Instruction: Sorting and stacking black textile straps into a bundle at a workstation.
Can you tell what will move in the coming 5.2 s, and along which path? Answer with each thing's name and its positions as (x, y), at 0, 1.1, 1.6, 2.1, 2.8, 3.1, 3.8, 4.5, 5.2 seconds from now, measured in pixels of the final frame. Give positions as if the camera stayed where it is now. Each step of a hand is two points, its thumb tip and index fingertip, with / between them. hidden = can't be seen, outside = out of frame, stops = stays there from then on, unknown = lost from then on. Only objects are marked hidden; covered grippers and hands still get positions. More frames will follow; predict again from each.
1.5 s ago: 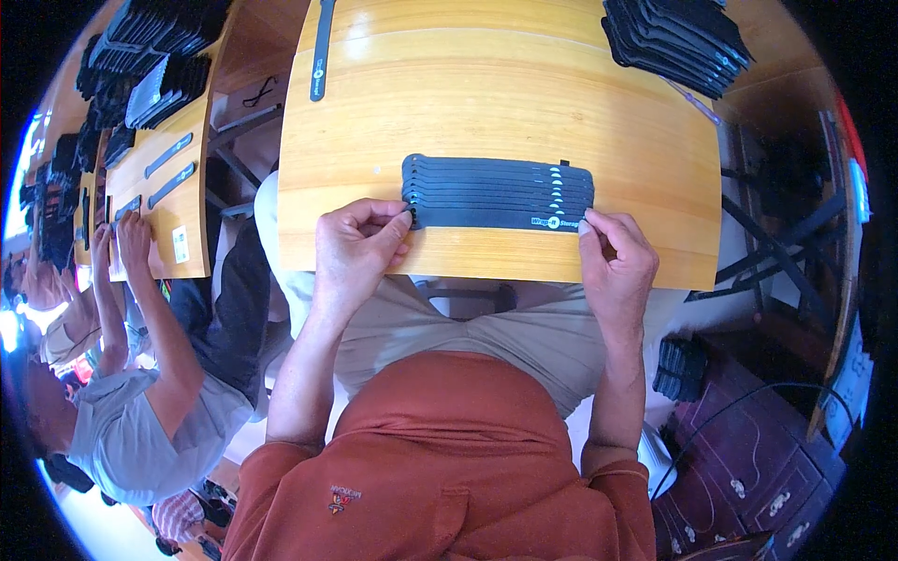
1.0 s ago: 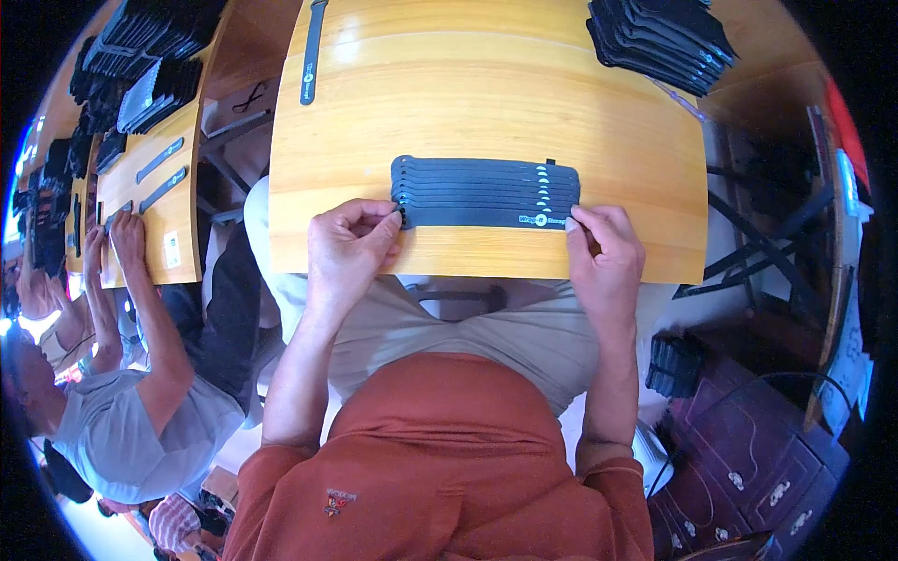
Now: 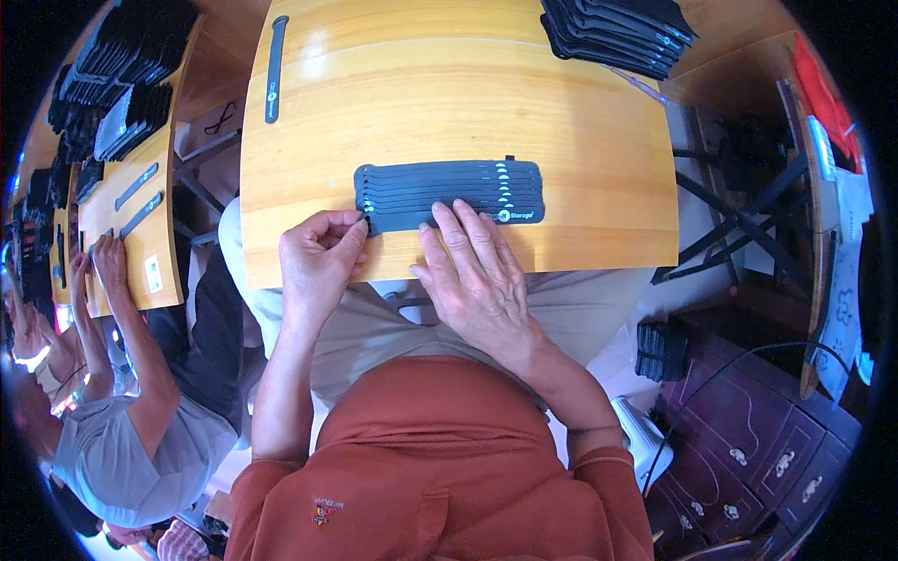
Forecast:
single black strap with logo: (275, 69) (275, 69) (275, 69) (275, 69) (275, 69) (275, 69) (278, 203) (331, 322) (442, 251)
left hand: (361, 222)/(362, 222) (363, 223)/(363, 223) (363, 223)/(362, 222) (360, 227)/(349, 221) (371, 266)/(360, 221) (367, 284)/(360, 263) (322, 301)/(335, 288) (286, 296)/(317, 287) (350, 257)/(357, 250)
right hand: (422, 271)/(428, 232) (387, 279)/(388, 231) (505, 254)/(513, 219) (514, 248)/(523, 215) (531, 235)/(533, 213) (358, 188)/(353, 162) (327, 289)/(318, 262) (421, 352)/(410, 349) (533, 259)/(534, 242)

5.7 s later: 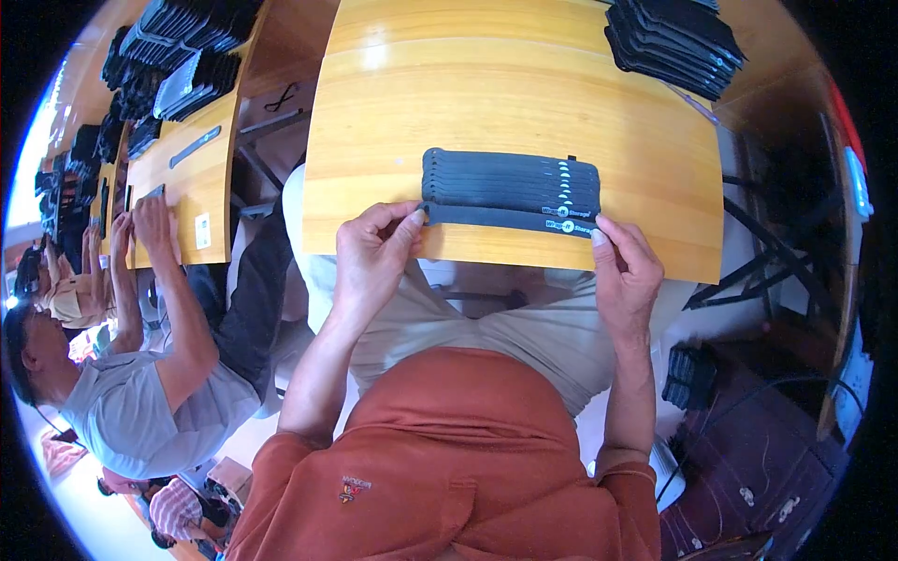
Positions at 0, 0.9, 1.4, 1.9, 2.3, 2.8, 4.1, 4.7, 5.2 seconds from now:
right hand: (598, 236)/(598, 218) (597, 226)/(598, 215) (598, 225)/(598, 216) (598, 227)/(598, 217) (597, 228)/(596, 218) (597, 225)/(596, 216) (594, 224)/(595, 217) (598, 226)/(598, 215) (536, 245)/(541, 220)

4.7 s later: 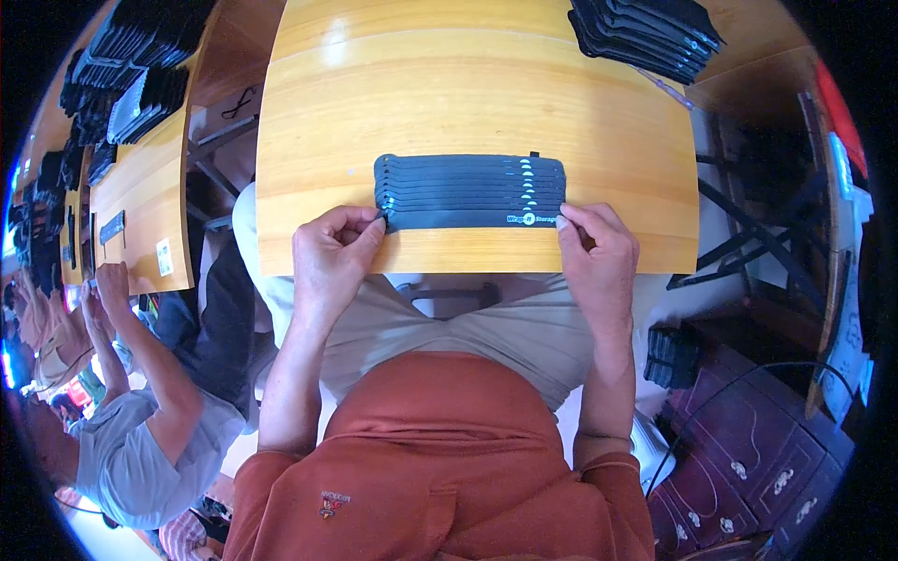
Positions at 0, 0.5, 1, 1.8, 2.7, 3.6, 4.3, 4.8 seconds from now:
sheet of overlapped black straps: (470, 188) (470, 188) (470, 188) (470, 188) (470, 188) (472, 186) (482, 179) (747, 60)
left hand: (377, 224)/(377, 221) (376, 223)/(374, 220) (375, 223)/(374, 219) (382, 221)/(375, 217) (420, 269)/(407, 209) (396, 210)/(378, 194) (384, 156)/(387, 144) (408, 153)/(401, 140)
right hand: (566, 222)/(565, 210) (500, 248)/(503, 222) (490, 261)/(503, 226) (505, 257)/(515, 224) (492, 259)/(509, 215) (490, 233)/(502, 204) (460, 185)/(451, 166) (754, 54)/(750, 40)

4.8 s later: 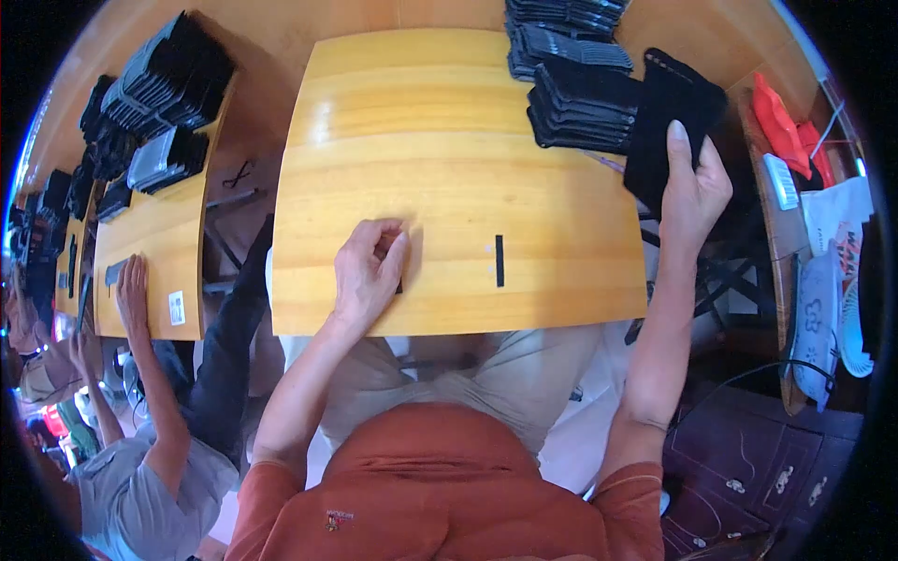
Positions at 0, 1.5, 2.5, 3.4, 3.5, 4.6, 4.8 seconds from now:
sheet of overlapped black straps: (669, 126) (591, 85) (594, 94) (582, 97) (582, 97) hidden hidden
stack of black strap sheets: (584, 107) (584, 107) (598, 119) (582, 114) (582, 115) (565, 102) (554, 110)
left hand: (401, 238)/(395, 227) (404, 242)/(398, 240) (562, 84)/(543, 70) (565, 100)/(551, 83) (566, 101)/(553, 84) (513, 129)/(513, 92) (492, 122)/(498, 95)
right hand: (672, 121)/(670, 108) (596, 106)/(583, 77) (618, 144)/(622, 132) (630, 122)/(616, 136) (628, 121)/(615, 135) (605, 105)/(592, 88) (581, 125)/(576, 103)

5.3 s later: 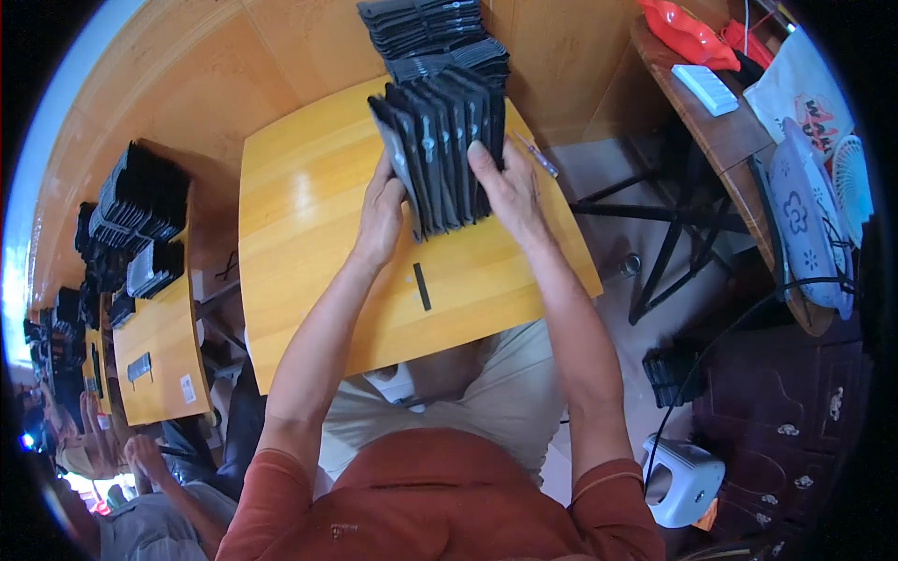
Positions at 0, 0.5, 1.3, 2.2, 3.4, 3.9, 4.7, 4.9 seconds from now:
stack of black strap sheets: (442, 151) (428, 150) (349, 186) stops
left hand: (404, 173)/(403, 140) (366, 142)/(386, 143) (356, 186)/(313, 165) (370, 200)/(323, 164) (307, 187)/(306, 178) (375, 210)/(337, 161) (369, 207)/(329, 164) (366, 206)/(328, 162)
right hand: (473, 146)/(475, 130) (443, 131)/(451, 121) (358, 157)/(369, 166) (364, 177)/(376, 157) (373, 169)/(382, 155) (378, 170)/(381, 157) (368, 172)/(373, 157) (368, 174)/(374, 155)

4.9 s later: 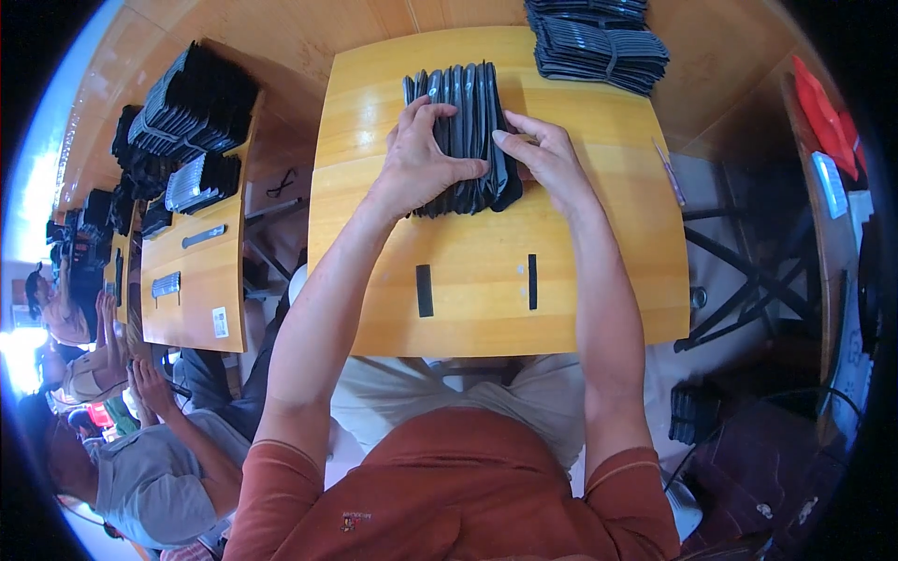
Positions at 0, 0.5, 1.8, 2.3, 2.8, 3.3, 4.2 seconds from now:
left hand: (482, 170)/(443, 108) (476, 169)/(444, 110) (480, 168)/(448, 114) (479, 169)/(461, 116) (474, 169)/(461, 128) stops
right hand: (494, 136)/(497, 113) (502, 141)/(506, 103) (487, 136)/(500, 129) (487, 143)/(499, 129) (486, 142)/(499, 128) (482, 143)/(498, 127) (503, 149)/(489, 138)

